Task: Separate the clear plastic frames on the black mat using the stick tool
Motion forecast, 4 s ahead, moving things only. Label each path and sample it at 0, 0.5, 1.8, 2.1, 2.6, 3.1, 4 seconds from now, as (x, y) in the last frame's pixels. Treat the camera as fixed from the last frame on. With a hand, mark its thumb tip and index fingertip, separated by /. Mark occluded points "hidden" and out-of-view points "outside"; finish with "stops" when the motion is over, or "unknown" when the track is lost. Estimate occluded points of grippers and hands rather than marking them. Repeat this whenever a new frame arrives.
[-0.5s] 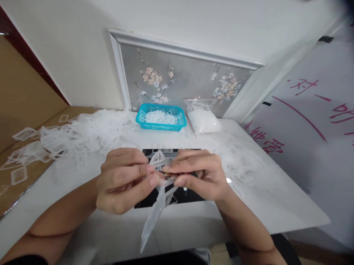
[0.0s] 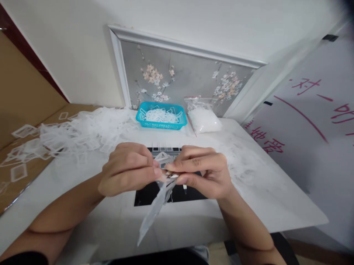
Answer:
red thread snips: (173, 176) (174, 175) (172, 175) (173, 176) (173, 176) (193, 142) (188, 137)
strip of clear plastic frames: hidden (164, 192) hidden (165, 190) (166, 189) (178, 170) (173, 176)
right hand: (175, 184)/(166, 166) (177, 183)/(168, 165) (177, 184)/(167, 167) (177, 184)/(169, 166) (178, 180)/(167, 169) (195, 144)/(188, 130) (185, 135)/(184, 133)

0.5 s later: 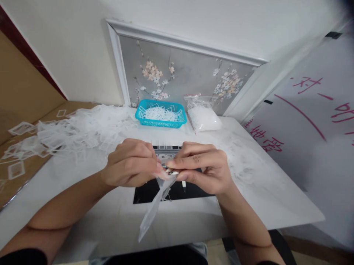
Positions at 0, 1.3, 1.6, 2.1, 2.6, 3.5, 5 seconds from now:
white stick tool: (184, 183) (184, 183) (184, 183) (184, 183) (184, 183) (184, 183) (173, 159)
red thread snips: (173, 172) (171, 173) (172, 174) (172, 174) (193, 139) (187, 135) (190, 138)
strip of clear plastic frames: (163, 190) hidden (164, 188) (165, 186) (177, 168) (172, 174) (156, 183)
right hand: (175, 181)/(167, 162) (176, 181)/(166, 164) (176, 182)/(167, 164) (177, 178)/(166, 167) (194, 142)/(187, 128) (184, 133)/(184, 131) (169, 175)/(169, 179)

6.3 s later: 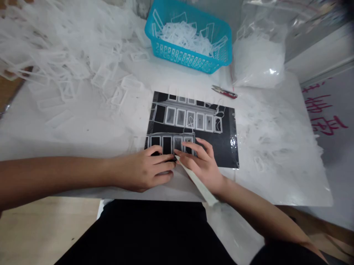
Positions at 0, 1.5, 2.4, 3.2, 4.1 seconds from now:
white stick tool: (196, 181) (208, 142) (201, 166) (238, 138) (206, 137)
left hand: (160, 175)/(169, 173) (164, 167)/(167, 164) (166, 172)/(171, 162) (167, 161)/(178, 154) (165, 162)/(174, 155)
right hand: (184, 160)/(178, 163) (186, 150)/(184, 151) (189, 143)/(183, 144) (203, 135)/(198, 131) (182, 150)/(181, 149)

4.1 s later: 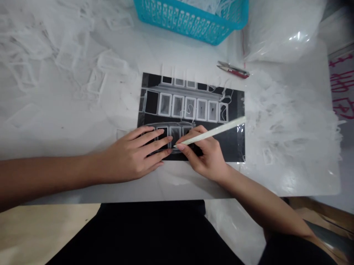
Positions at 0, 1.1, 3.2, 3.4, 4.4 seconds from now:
white stick tool: (209, 133) hidden outside (333, 143) (294, 149)
strip of clear plastic frames: (167, 137) (163, 137) (172, 142) (179, 143) (179, 143)
left hand: (160, 161)/(171, 152) (165, 160)/(172, 151) (174, 159)/(189, 151) (157, 128)/(162, 118) (156, 115)/(155, 112)

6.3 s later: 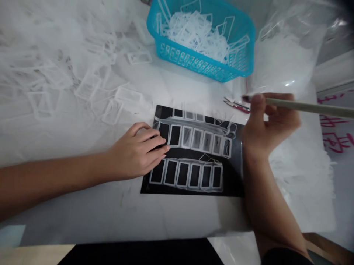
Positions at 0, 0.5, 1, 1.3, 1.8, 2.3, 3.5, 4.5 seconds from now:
white stick tool: (301, 107) (227, 138) (227, 139) (227, 138) (225, 137) (197, 184) (312, 121) (219, 132)
left hand: (162, 153)/(169, 149) (171, 166)/(179, 148) (170, 166)/(180, 149) (170, 165)/(180, 149) (170, 165)/(179, 150) (170, 165)/(178, 149) (175, 139)/(177, 132) (169, 152)/(177, 149)
right hand: (206, 120)/(200, 114) (191, 142)/(188, 142) (190, 144)/(186, 144) (189, 143)/(186, 144) (189, 144)/(186, 143) (184, 155)/(179, 152) (259, 125)/(255, 124) (189, 141)/(189, 143)

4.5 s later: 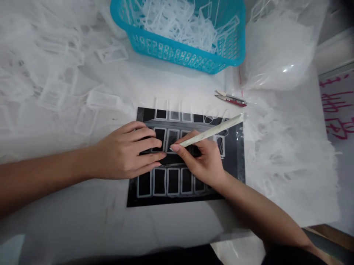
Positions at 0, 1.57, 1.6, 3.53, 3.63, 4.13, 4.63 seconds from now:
white stick tool: (207, 134) outside outside (327, 142) (268, 142) (241, 142) (245, 168)
left hand: (155, 160)/(164, 156) (159, 162)/(164, 156) (159, 163)/(164, 156) (173, 170)/(182, 161) (178, 173)/(188, 160) (181, 173)/(193, 159) (181, 174)/(192, 159)
right hand: (174, 146)/(175, 148) (304, 118)/(308, 117) (302, 121)/(308, 120) (262, 136)/(258, 133) (224, 145)/(222, 148) (205, 149)/(205, 151) (202, 158)/(201, 159)

